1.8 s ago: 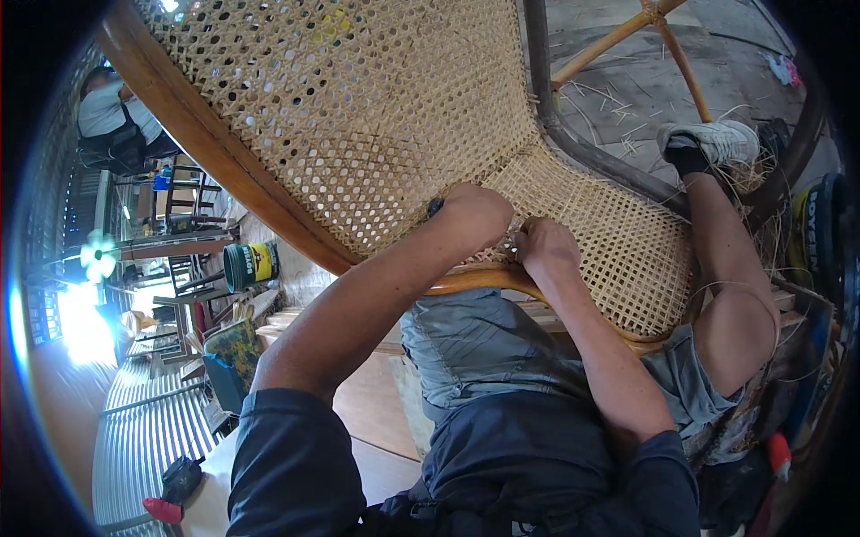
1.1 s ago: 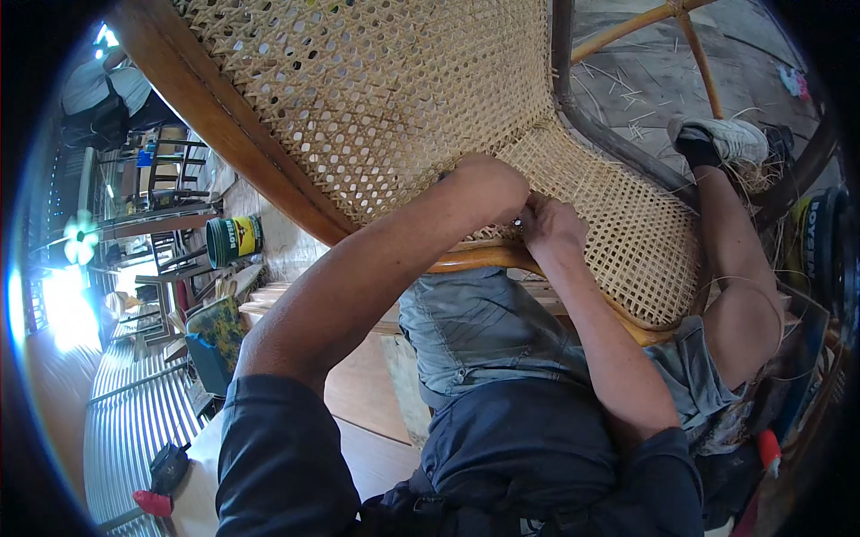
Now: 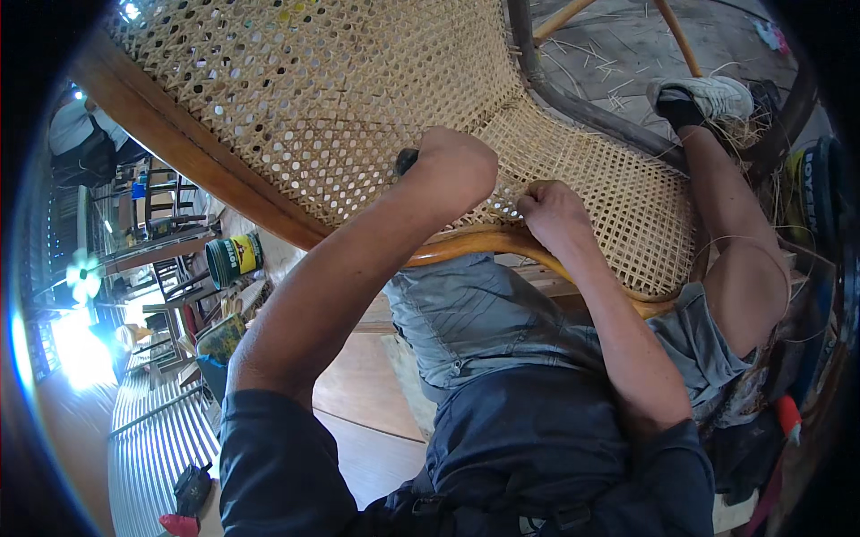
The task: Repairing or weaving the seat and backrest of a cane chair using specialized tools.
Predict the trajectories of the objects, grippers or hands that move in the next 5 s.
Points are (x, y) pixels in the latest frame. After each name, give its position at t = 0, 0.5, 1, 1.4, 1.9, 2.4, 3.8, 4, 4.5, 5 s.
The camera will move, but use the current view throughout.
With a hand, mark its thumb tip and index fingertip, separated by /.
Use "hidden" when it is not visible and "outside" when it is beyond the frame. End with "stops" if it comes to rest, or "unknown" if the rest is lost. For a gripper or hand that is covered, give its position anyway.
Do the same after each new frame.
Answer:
small knife with black handle: (407, 161) (452, 159) (441, 164) (405, 168) (413, 169) (424, 155) (461, 148) (430, 146) (422, 148) (494, 165)
left hand: (472, 181)/(467, 177) (485, 200)/(485, 193) (478, 195)/(474, 193) (470, 188)/(464, 186) (475, 190)/(473, 187) (474, 186)/(471, 182) (496, 191)/(497, 186) (485, 196)/(491, 183) (471, 177)/(466, 171) (471, 177)/(461, 169)
right hand: (522, 202)/(528, 207) (520, 198)/(524, 204) (518, 202)/(524, 208) (514, 203)/(516, 206) (512, 203)/(507, 204) (517, 205)/(519, 209) (511, 192)/(520, 198) (509, 191)/(516, 192) (512, 181)/(519, 171) (510, 197)/(512, 185)

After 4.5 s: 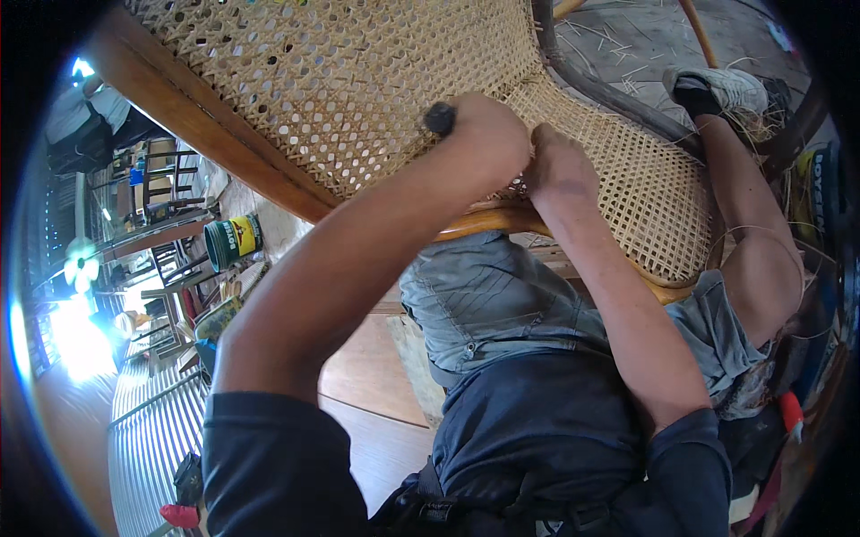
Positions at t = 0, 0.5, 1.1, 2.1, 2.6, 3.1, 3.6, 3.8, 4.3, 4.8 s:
small knife with black handle: (441, 119) (516, 140) (417, 131) (438, 130) (440, 130) (370, 126) (432, 125) (454, 127) (427, 141) (354, 160)
left hand: (492, 151)/(485, 145) (492, 151)/(481, 142) (488, 148)/(481, 145) (500, 169)/(496, 163) (495, 155)/(489, 152) (462, 146)/(451, 146) (485, 155)/(479, 153) (492, 165)/(486, 163) (488, 164)/(483, 162) (438, 167)/(428, 167)
right hand: (533, 158)/(539, 149) (530, 174)/(532, 163) (537, 172)/(539, 181) (532, 174)/(529, 173) (526, 174)/(520, 167) (498, 157)/(495, 160) (508, 176)/(508, 174) (508, 181)/(511, 178) (515, 179)/(514, 173) (506, 167)/(509, 159)

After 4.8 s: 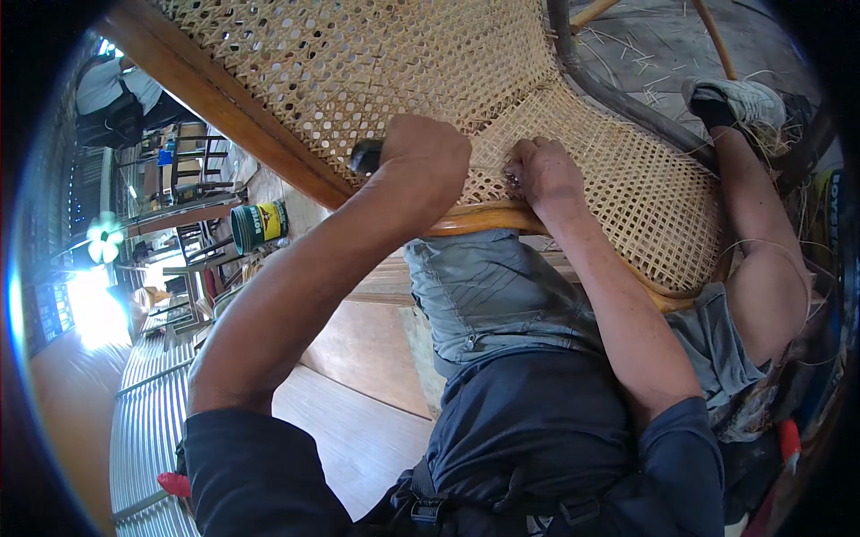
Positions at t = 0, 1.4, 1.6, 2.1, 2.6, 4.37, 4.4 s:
small knife with black handle: (368, 157) (421, 154) (425, 147) (436, 130) hidden (467, 161) (467, 166)
left hand: (446, 166)/(438, 167) (474, 173)/(471, 171) (468, 174)/(463, 172) (476, 164)/(476, 154) (478, 167)/(483, 151) (465, 176)/(434, 174) (470, 178)/(439, 174)
right hand: (516, 169)/(519, 162) (511, 177)/(513, 171) (512, 177)/(516, 172) (515, 174)/(511, 170) (510, 176)/(509, 169) (520, 152)/(530, 151) (526, 151)/(534, 152)

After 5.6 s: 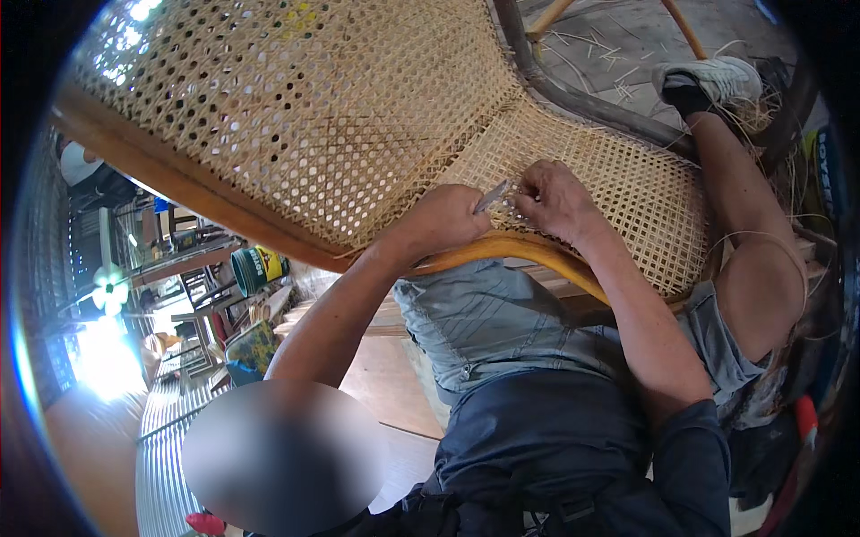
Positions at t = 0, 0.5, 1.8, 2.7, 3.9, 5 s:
small knife with black handle: (485, 200) (430, 257) hidden hidden hidden (335, 207)
left hand: (480, 219)/(471, 221) (402, 262)/(401, 262) (324, 239)/(308, 213) (337, 203)/(330, 196) (344, 199)/(349, 185) (344, 187)/(329, 186)
right hand: (522, 200)/(530, 193) (516, 199)/(515, 190) (502, 154)/(503, 157) (503, 161)/(503, 166) (505, 164)/(502, 167) (502, 154)/(497, 165)

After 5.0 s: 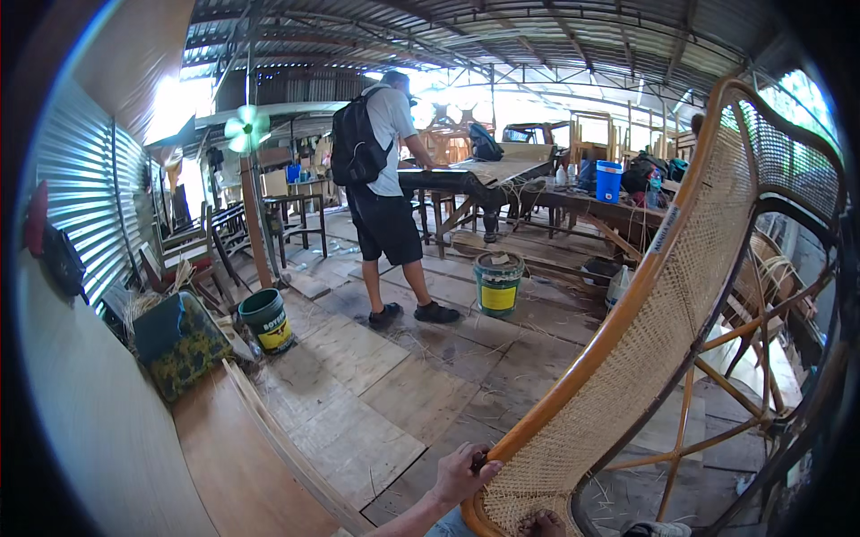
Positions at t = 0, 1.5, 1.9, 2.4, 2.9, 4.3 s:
small knife with black handle: (478, 462) (532, 489) (480, 467) (503, 470) (520, 484) (487, 451)
left hand: (500, 464)/(487, 451) (522, 486)/(521, 481) (507, 497)/(500, 493) (511, 500)/(504, 495) (511, 513)/(508, 507) (504, 490)/(496, 484)
right hand: (544, 511)/(536, 514) (515, 508)/(509, 513) (507, 513)/(503, 513) (502, 515)/(500, 514) (503, 517)/(503, 517) (504, 522)/(509, 513)

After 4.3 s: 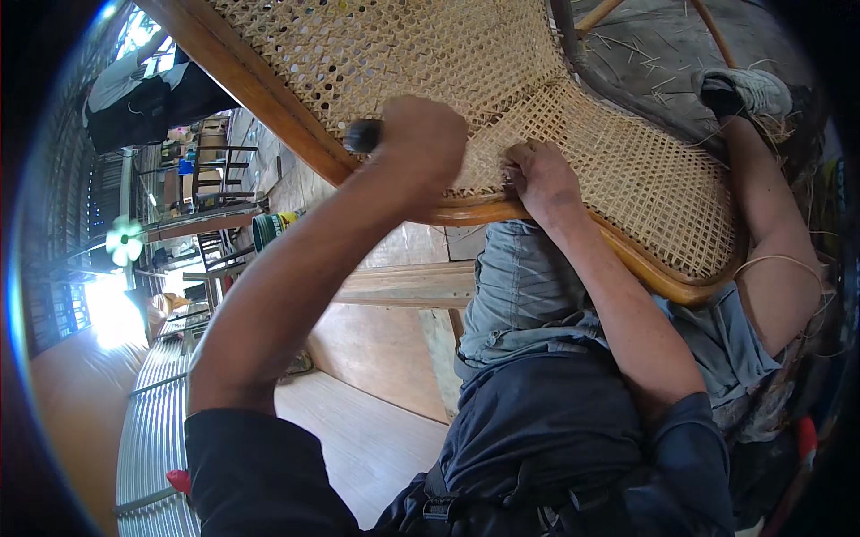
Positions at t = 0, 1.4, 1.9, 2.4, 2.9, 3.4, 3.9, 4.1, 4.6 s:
small knife with black handle: (365, 136) (460, 156) (462, 167) (433, 182) (452, 134) (386, 133) (421, 143) (423, 134) (412, 137)
left hand: (445, 147)/(434, 147) (449, 165)/(439, 158) (451, 182)/(440, 177) (426, 190)/(416, 187) (455, 156)/(442, 156) (454, 145)/(447, 148) (469, 159)/(459, 154) stops
right hand: (518, 171)/(513, 157) (511, 175)/(510, 165) (507, 176)/(506, 165) (490, 148)/(489, 143) (498, 173)/(501, 173) (487, 166)/(489, 167) (488, 177)/(489, 179) (489, 176)/(491, 177) (495, 181)/(494, 179)

